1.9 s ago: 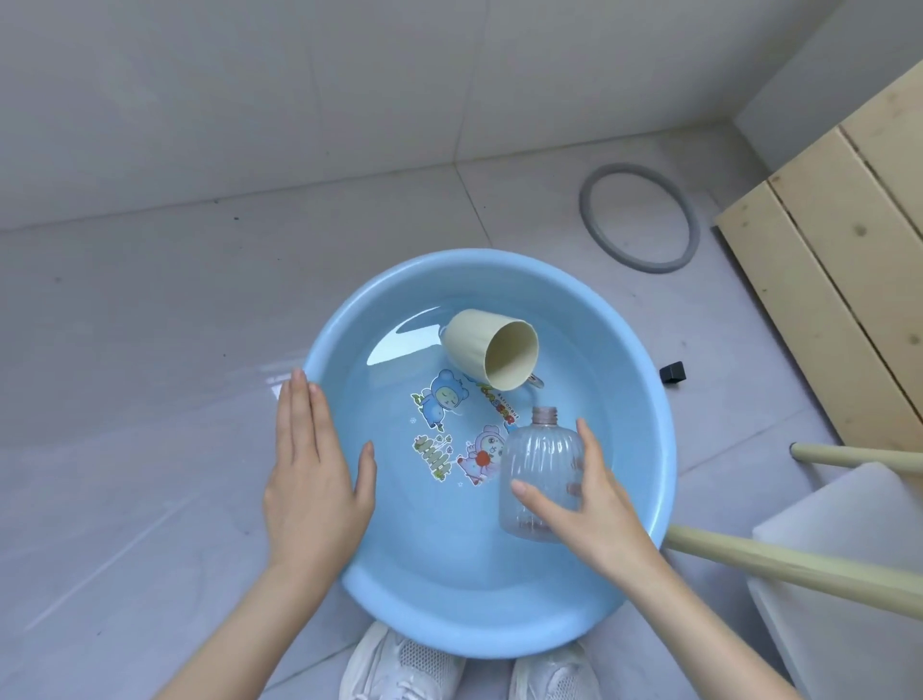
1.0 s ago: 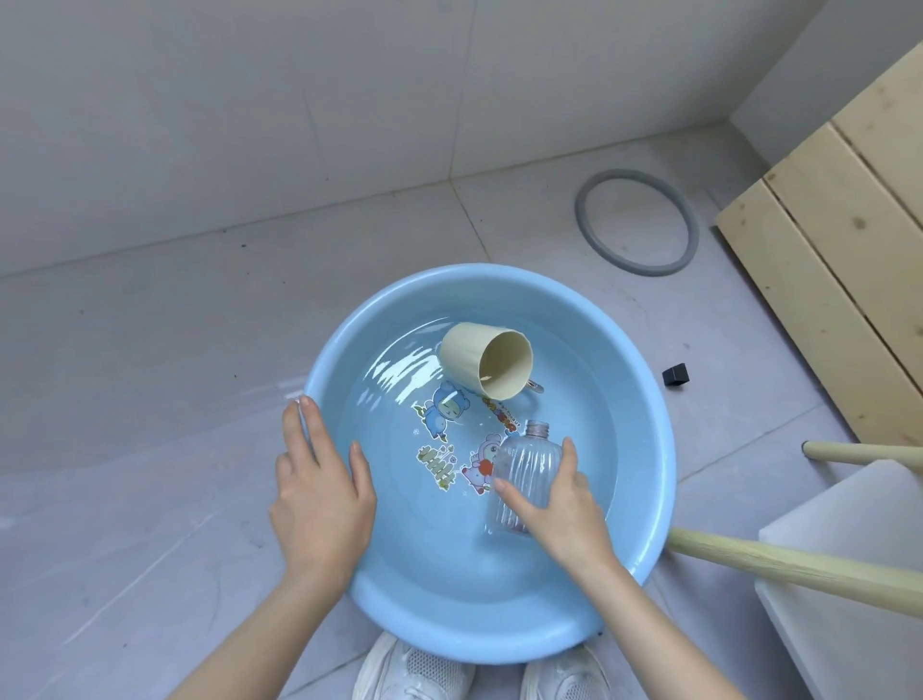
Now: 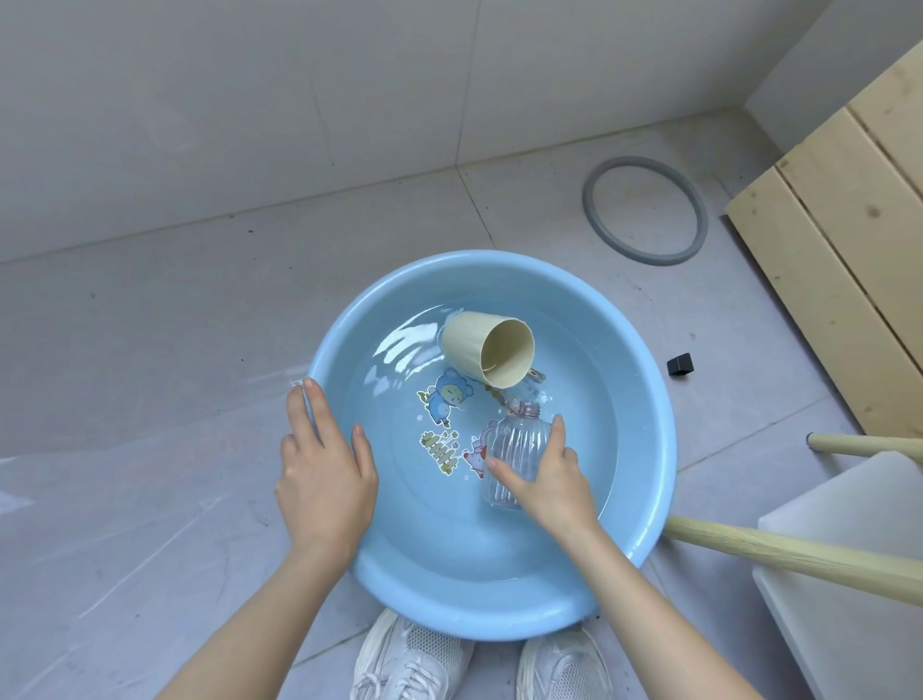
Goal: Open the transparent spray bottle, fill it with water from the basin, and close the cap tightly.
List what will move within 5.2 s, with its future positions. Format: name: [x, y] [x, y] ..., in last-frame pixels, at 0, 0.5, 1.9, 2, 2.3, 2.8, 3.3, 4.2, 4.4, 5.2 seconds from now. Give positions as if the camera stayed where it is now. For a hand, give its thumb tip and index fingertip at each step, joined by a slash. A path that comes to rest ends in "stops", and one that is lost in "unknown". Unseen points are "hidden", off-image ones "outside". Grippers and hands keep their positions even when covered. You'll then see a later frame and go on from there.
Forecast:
right hand: [487, 455]/[562, 411] [485, 451]/[558, 410] [485, 453]/[557, 414] [485, 453]/[557, 414] [486, 452]/[556, 415] [484, 452]/[554, 415] [483, 452]/[554, 420] [481, 452]/[552, 420] [482, 453]/[550, 422] [484, 455]/[551, 430]

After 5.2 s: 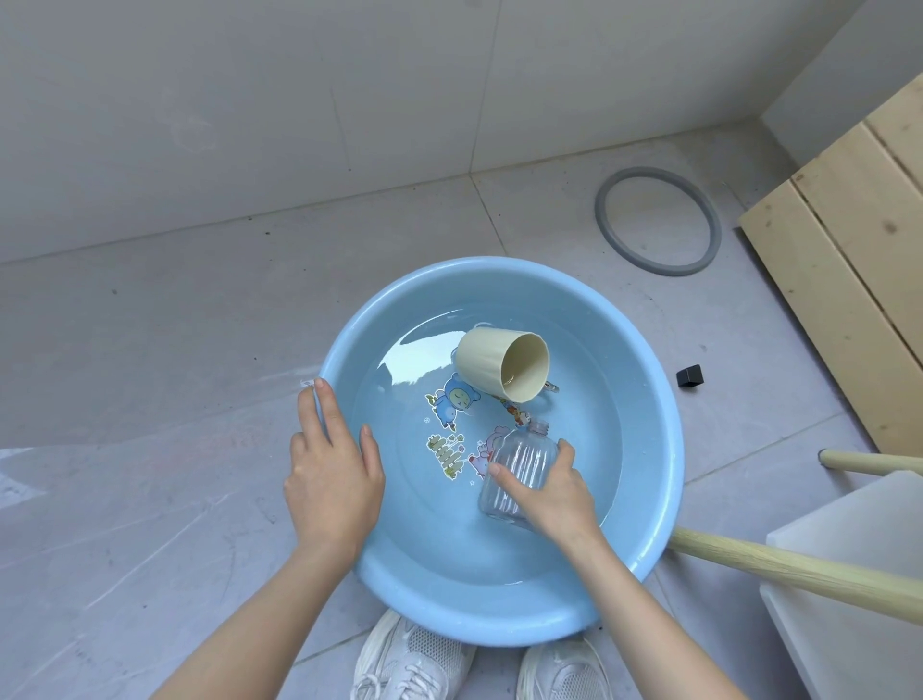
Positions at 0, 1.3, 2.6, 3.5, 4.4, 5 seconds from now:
transparent ribbed spray bottle: [519, 472] [519, 467] [545, 415] [391, 377] [380, 431] [405, 440]
cream mug with metallic ring handle: [502, 364] [502, 364] [502, 364] [502, 364] [502, 364] [484, 371]
left hand: [361, 433]/[318, 390] [362, 431]/[318, 388] [375, 429]/[325, 372] [423, 485]/[380, 316] [421, 497]/[366, 388] [446, 487]/[376, 398]
right hand: [490, 460]/[558, 438] [495, 456]/[555, 445] [489, 468]/[588, 363] [336, 483]/[415, 315] [537, 410]/[562, 352] [516, 408]/[518, 416]

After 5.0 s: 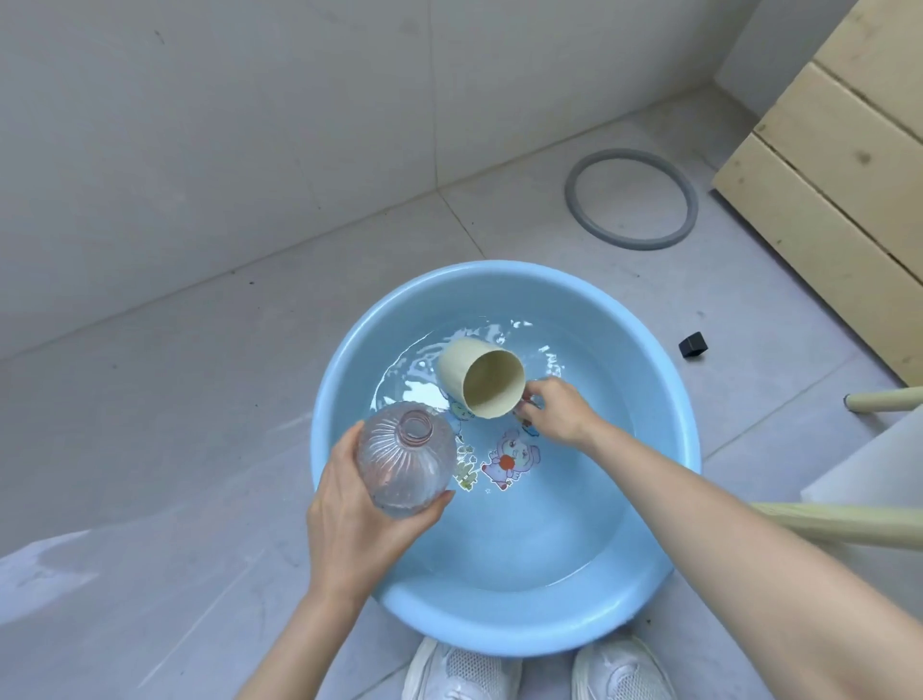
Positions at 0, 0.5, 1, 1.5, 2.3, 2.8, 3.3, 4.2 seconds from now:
cream mug with metallic ring handle: [482, 377] [485, 370] [516, 381] [544, 359] [519, 422] [522, 421] [550, 425] [460, 416]
right hand: [519, 407]/[524, 415] [522, 386]/[519, 412] [593, 420]/[584, 408] [568, 390]/[588, 377] [526, 412]/[546, 412] [557, 413]/[567, 441] [622, 428]/[614, 465] [536, 425]/[538, 467]

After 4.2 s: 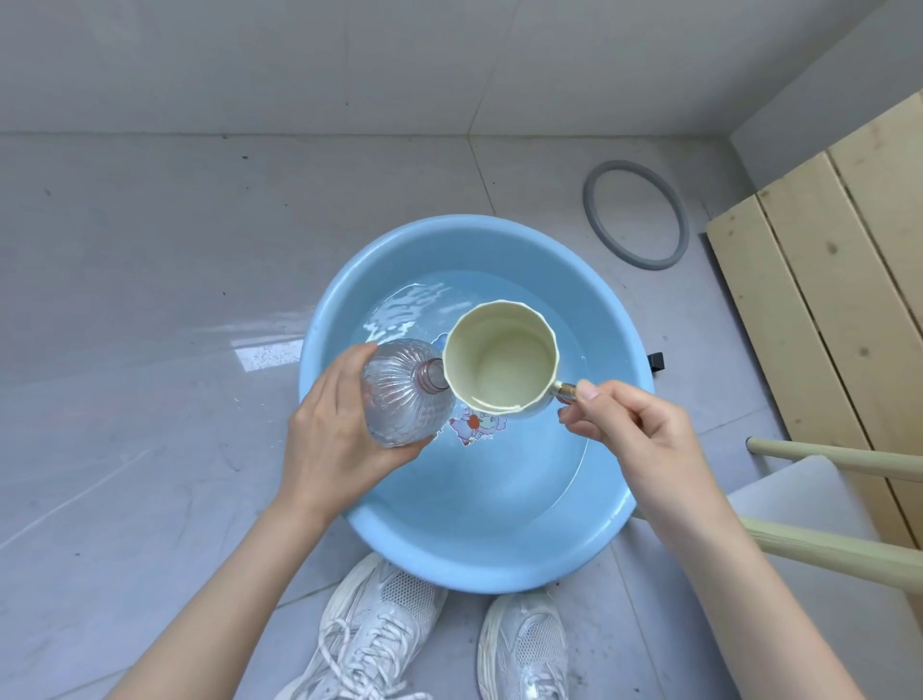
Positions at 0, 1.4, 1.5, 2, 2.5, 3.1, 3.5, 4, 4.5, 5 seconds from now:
cream mug with metallic ring handle: [502, 359] [502, 352] [503, 352] [503, 347] [506, 348] [508, 345] stops
right hand: [576, 386]/[557, 425] [567, 376]/[563, 410] [566, 377]/[563, 410] [567, 370]/[563, 409] [565, 373]/[561, 406] [569, 369]/[561, 400] [564, 364]/[559, 395] [563, 364]/[563, 393] [563, 361]/[560, 392] [570, 367]/[558, 392]

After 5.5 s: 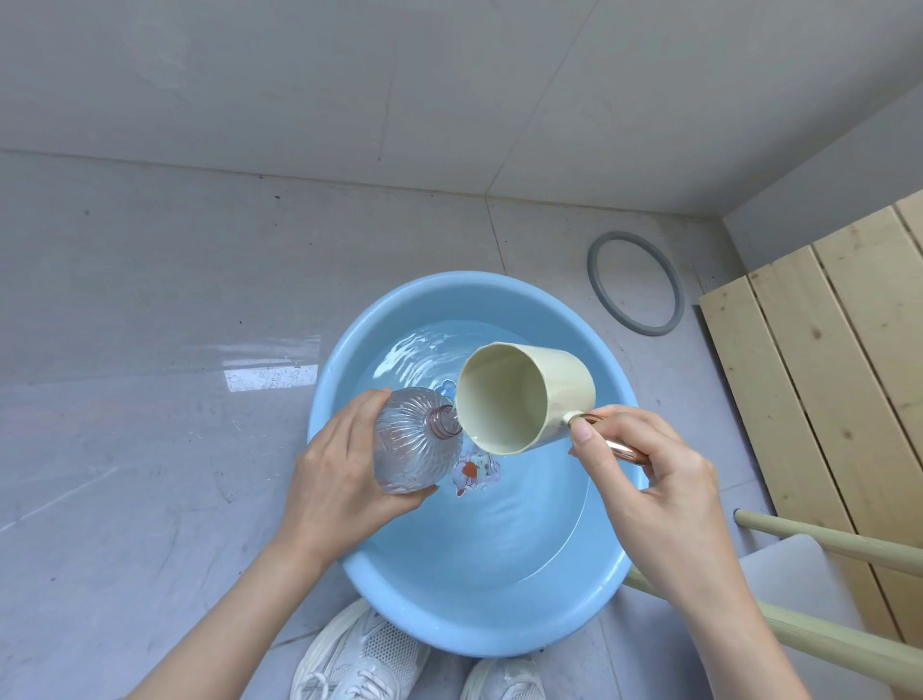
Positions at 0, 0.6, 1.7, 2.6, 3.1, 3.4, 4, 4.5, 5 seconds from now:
right hand: [581, 432]/[569, 453] [572, 422]/[572, 452] [579, 428]/[570, 448] [579, 424]/[570, 444] [568, 424]/[565, 443] [569, 425]/[562, 440] [565, 423]/[562, 438] stops

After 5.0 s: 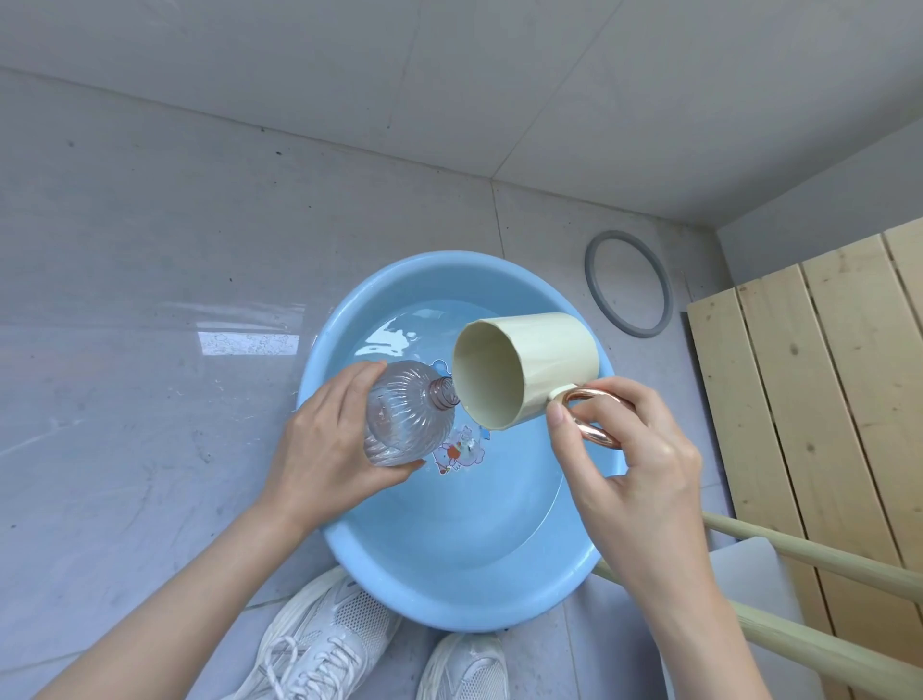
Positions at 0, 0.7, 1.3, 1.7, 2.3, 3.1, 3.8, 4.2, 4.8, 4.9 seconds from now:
cream mug with metallic ring handle: [525, 368] [523, 365] [523, 364] [523, 362] [516, 361] [566, 349] [526, 368] [514, 366] [538, 370] [550, 370]
right hand: [561, 406]/[559, 422] [556, 408]/[554, 424] [554, 410]/[555, 425] [553, 413]/[555, 432] [539, 418]/[550, 439] [611, 382]/[601, 406] [528, 383]/[531, 394] [517, 375]/[518, 386] [572, 374]/[568, 412] [586, 377]/[581, 418]

